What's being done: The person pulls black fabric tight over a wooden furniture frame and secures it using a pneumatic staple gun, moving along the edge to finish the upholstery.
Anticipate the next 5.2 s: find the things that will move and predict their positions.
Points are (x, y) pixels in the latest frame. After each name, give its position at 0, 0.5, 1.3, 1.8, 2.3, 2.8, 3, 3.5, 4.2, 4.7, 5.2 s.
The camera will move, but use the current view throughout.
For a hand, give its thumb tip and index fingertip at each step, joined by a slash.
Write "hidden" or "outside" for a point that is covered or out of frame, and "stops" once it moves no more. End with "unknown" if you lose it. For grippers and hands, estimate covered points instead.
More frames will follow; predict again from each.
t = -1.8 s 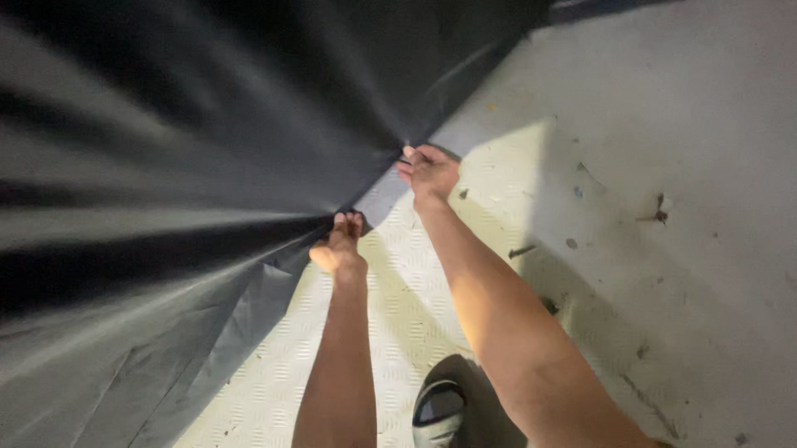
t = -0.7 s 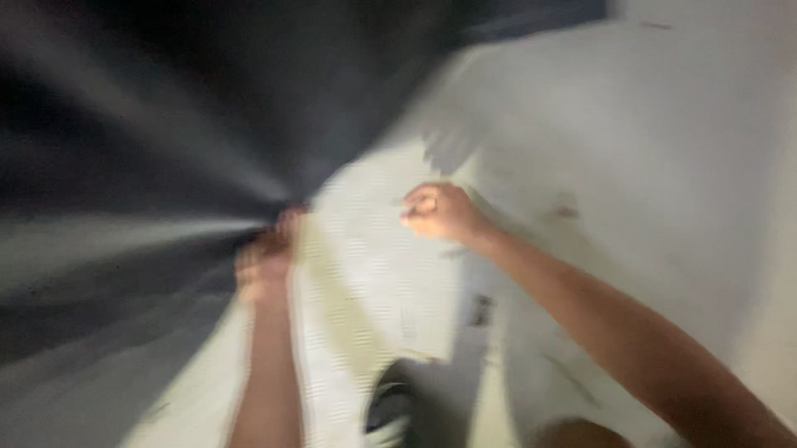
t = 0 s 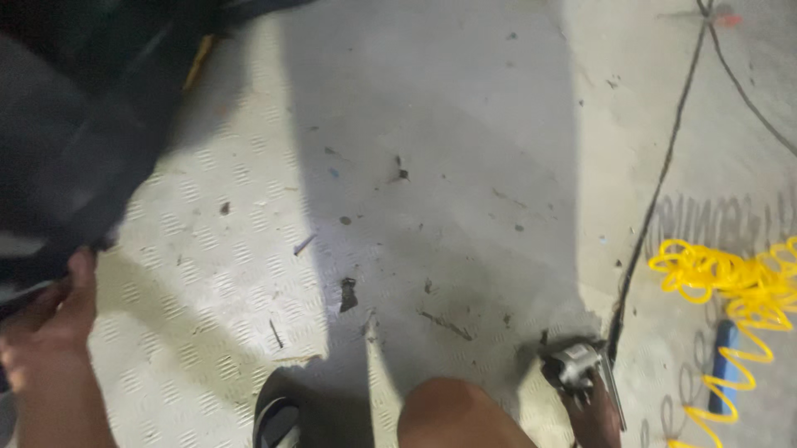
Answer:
black upholstery fabric: (75, 112) outside outside outside outside outside outside outside outside outside outside
pneumatic staple gun: (580, 373) (481, 226) (165, 272) (146, 275) (115, 266) (140, 241) (141, 241) (149, 236) (146, 272) (145, 268) (139, 268)
left hand: (17, 294)/(47, 268) (40, 298)/(66, 269) (118, 275)/(101, 261) (144, 269)/(134, 249) (162, 260)/(147, 241) (148, 261)/(136, 246) (148, 264)/(133, 247) (150, 266)/(137, 243) (143, 250)/(152, 247) (130, 264)/(134, 262) (117, 269)/(132, 267)
right hand: (558, 390)/(589, 364) (508, 205)/(487, 222) (206, 229)/(194, 265) (196, 238)/(188, 251) (169, 240)/(155, 264) (176, 220)/(181, 247) (174, 219)/(182, 257) (179, 221)/(185, 253) (170, 267)/(166, 276) (158, 261)/(168, 285) (148, 261)/(154, 279)

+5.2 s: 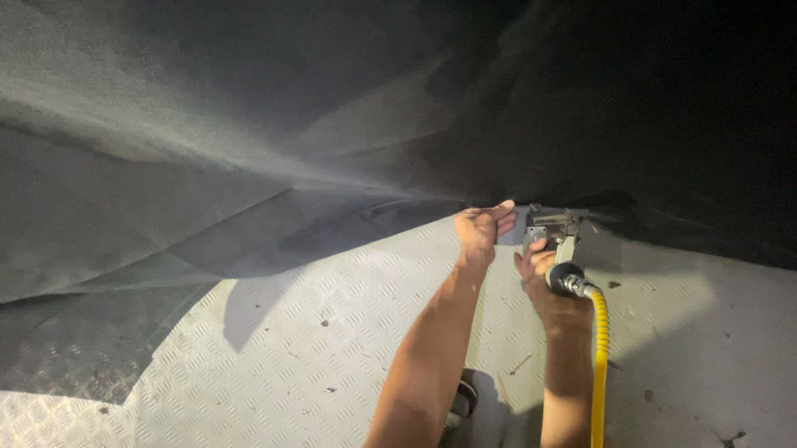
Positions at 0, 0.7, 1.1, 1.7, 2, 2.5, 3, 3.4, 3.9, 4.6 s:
black upholstery fabric: (361, 124) (408, 110) (415, 96) (361, 48) outside outside (197, 71) (249, 28) outside outside
pneumatic staple gun: (553, 244) (586, 325) (620, 364) (610, 357) stops
left hand: (509, 202)/(507, 208) (431, 197)/(433, 204) (368, 190)/(368, 197) (311, 193)/(318, 199) (191, 284)/(192, 286) (141, 258)/(108, 241) (92, 222)/(104, 219) (106, 174)/(103, 172) (109, 155)/(108, 151) (193, 179)/(201, 176)
right hand: (563, 250)/(525, 243) (617, 326)/(608, 316) (645, 360)/(630, 349) (550, 326)/(573, 320) (427, 338)/(431, 331) (330, 304)/(336, 295) (275, 281)/(283, 278) (262, 281)/(271, 275) (364, 276)/(370, 272) (342, 184)/(349, 186)

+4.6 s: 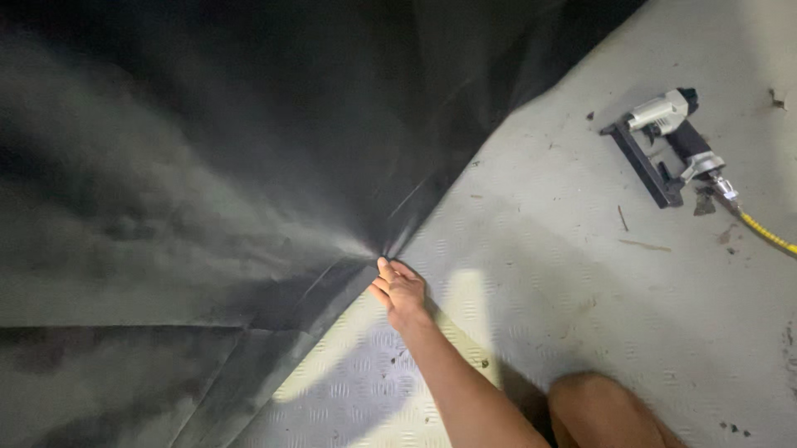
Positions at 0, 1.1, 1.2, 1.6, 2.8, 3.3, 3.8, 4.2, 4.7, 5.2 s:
black upholstery fabric: (230, 174) (283, 145) (288, 140) (290, 138) (289, 136) (284, 150) (315, 153) (294, 166) (283, 194) (270, 147)
pneumatic staple gun: (663, 146) (663, 146) (663, 146) (663, 146) (663, 146) (665, 127) (649, 173) (653, 189) (578, 208) (486, 220)
left hand: (280, 394)/(282, 390) (346, 285)/(343, 281) (346, 285)/(346, 281) (372, 279)/(375, 277) (367, 270)/(373, 281) (369, 265)/(379, 279) (376, 265)/(379, 277) stops
right hand: (382, 264)/(385, 264) (409, 226)/(406, 229) (407, 221)/(407, 225) (411, 224)/(412, 228) (477, 214)/(478, 213) (621, 154)/(659, 121) (636, 189)/(666, 139) (664, 191)/(671, 175) (567, 217)/(568, 216) (497, 212)/(480, 210)

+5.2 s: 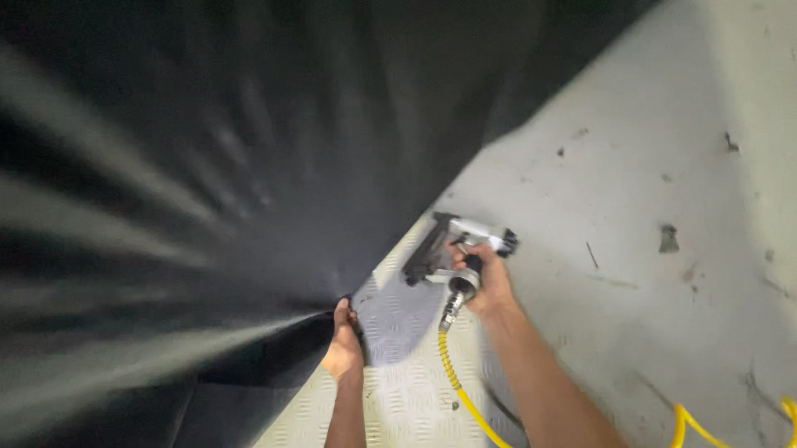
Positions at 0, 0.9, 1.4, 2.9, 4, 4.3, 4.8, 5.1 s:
black upholstery fabric: (237, 174) (210, 172) (207, 272) (182, 352) (187, 362) (194, 352) (195, 364) (191, 387)
pneumatic staple gun: (457, 255) (481, 218) (491, 196) (479, 194) (487, 196) (489, 204) (476, 221) (463, 215)
left hand: (344, 301)/(353, 314) (346, 303)/(359, 319) (348, 303)/(356, 306) (345, 304)/(371, 300) (350, 301)/(358, 318) (349, 305)/(361, 318) (354, 305)/(374, 300) (354, 295)/(378, 287)
right hand: (468, 247)/(451, 244) (505, 207)/(485, 206) (507, 188)/(479, 191) (526, 195)/(490, 187) (525, 191)/(490, 184) (518, 191)/(492, 192) (498, 209)/(482, 211) (480, 203)/(466, 208)

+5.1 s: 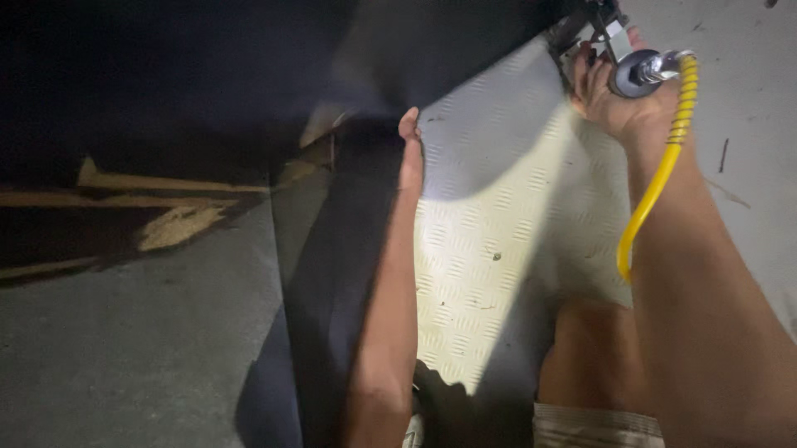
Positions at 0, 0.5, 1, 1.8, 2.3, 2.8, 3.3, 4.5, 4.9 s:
black upholstery fabric: (212, 156) (206, 157) (210, 157) (208, 156) (199, 174) (200, 195) (199, 196) outside outside
pneumatic staple gun: (608, 44) (611, 42) (613, 51) (610, 49) (576, 76) (577, 72) (575, 72) (754, 194) (761, 196)
left hand: (410, 115)/(434, 117) (404, 155)/(418, 122) (415, 114)/(418, 121) (414, 112)/(404, 117) (418, 120)/(417, 120) (410, 141)/(417, 115) (414, 128)/(405, 113) (380, 132)/(388, 139) (370, 126)/(377, 130)
right hand: (638, 35)/(613, 36) (639, 34)/(592, 45) (646, 44)/(624, 39) (641, 36)/(596, 48) (615, 75)/(559, 78) (593, 66)/(574, 67) (595, 62)/(577, 64) outside/(764, 176) outside/(762, 183)

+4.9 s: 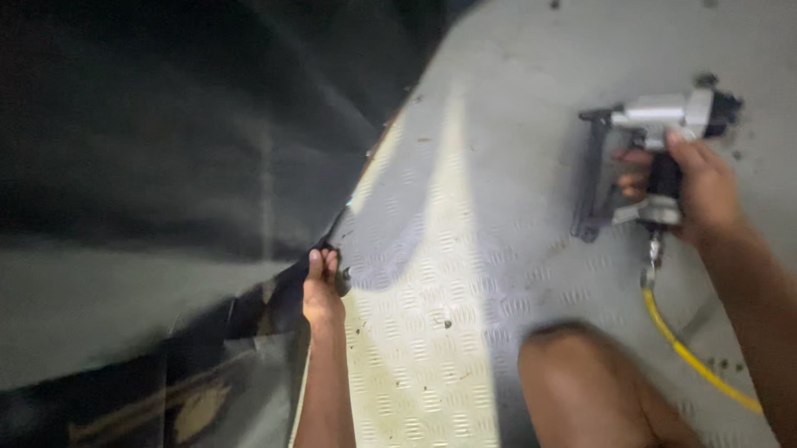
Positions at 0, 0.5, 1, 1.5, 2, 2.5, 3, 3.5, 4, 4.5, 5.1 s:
black upholstery fabric: (181, 187) (196, 157) (196, 158) (146, 187) (119, 224) (125, 227) (149, 253) (160, 250) (188, 241) (177, 261) (174, 279)
pneumatic staple gun: (650, 156) (648, 150) (644, 160) (649, 149) (641, 155) (646, 151) (614, 157) (480, 232) (476, 253) (438, 267) (331, 283)
left hand: (314, 255)/(324, 254) (302, 266)/(309, 261) (276, 263)/(280, 263) (301, 261)/(312, 269) (295, 296)/(299, 295) (301, 298)/(297, 298) (305, 287)/(320, 295) (301, 289)/(319, 300) (303, 289)/(314, 298) (306, 291)/(304, 294) (316, 287)/(306, 289)
right hand: (672, 136)/(647, 142) (674, 131)/(653, 137) (674, 129)/(648, 132) (670, 131)/(644, 137) (678, 130)/(643, 142) (685, 124)/(649, 130) (655, 129)/(629, 145) (489, 218)/(490, 226) (541, 266)/(486, 237) (472, 294)/(421, 282) (344, 301)/(338, 300)

